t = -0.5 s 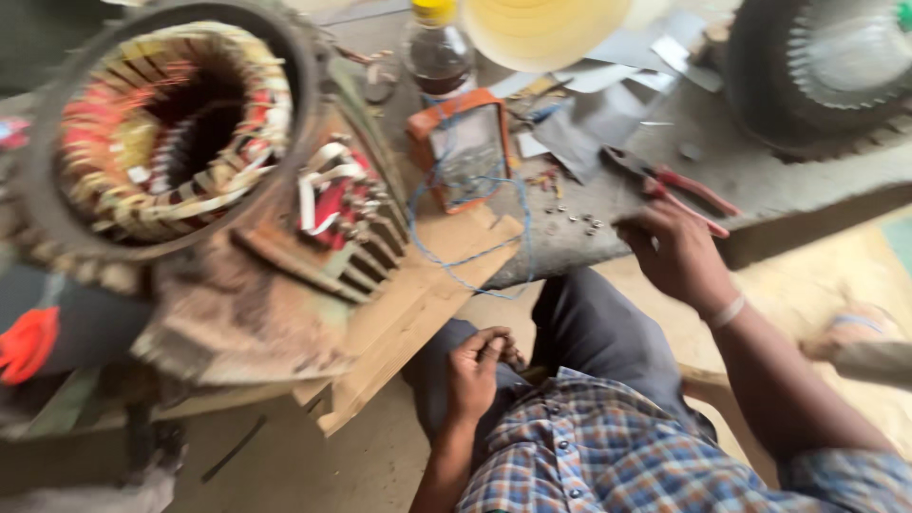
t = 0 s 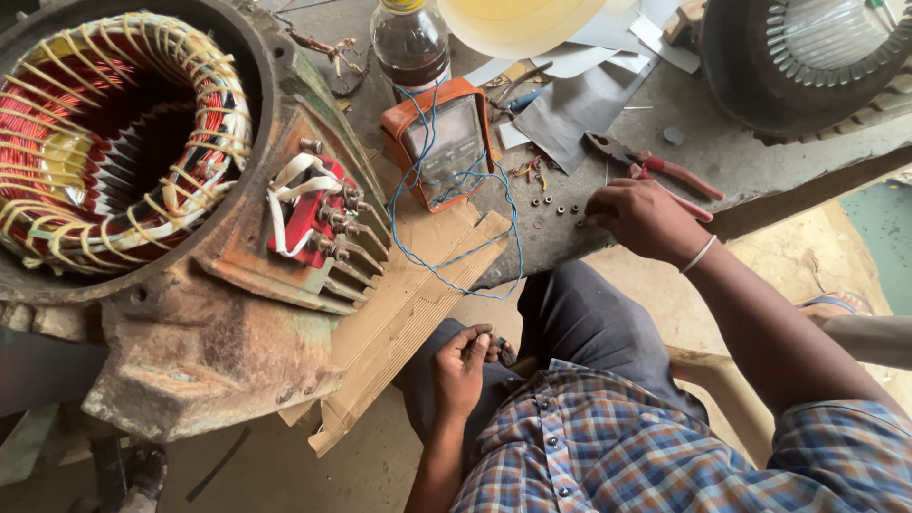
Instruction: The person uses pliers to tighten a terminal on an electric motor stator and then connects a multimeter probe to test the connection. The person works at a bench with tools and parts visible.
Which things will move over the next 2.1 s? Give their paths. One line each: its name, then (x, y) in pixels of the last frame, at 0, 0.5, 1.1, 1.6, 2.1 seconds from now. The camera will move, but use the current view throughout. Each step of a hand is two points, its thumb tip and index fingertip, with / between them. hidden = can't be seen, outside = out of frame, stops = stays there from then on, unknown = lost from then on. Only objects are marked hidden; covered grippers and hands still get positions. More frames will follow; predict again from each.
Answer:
small metal nut: (584, 221) (528, 205) (321, 225) (322, 218) (322, 217)
left hand: (485, 333)/(491, 328) (475, 331)/(478, 327) (459, 339)/(457, 337) stops
right hand: (592, 221)/(591, 212) (540, 217)/(532, 198) (343, 227)/(339, 210) (342, 225)/(339, 208) (350, 230)/(326, 219)

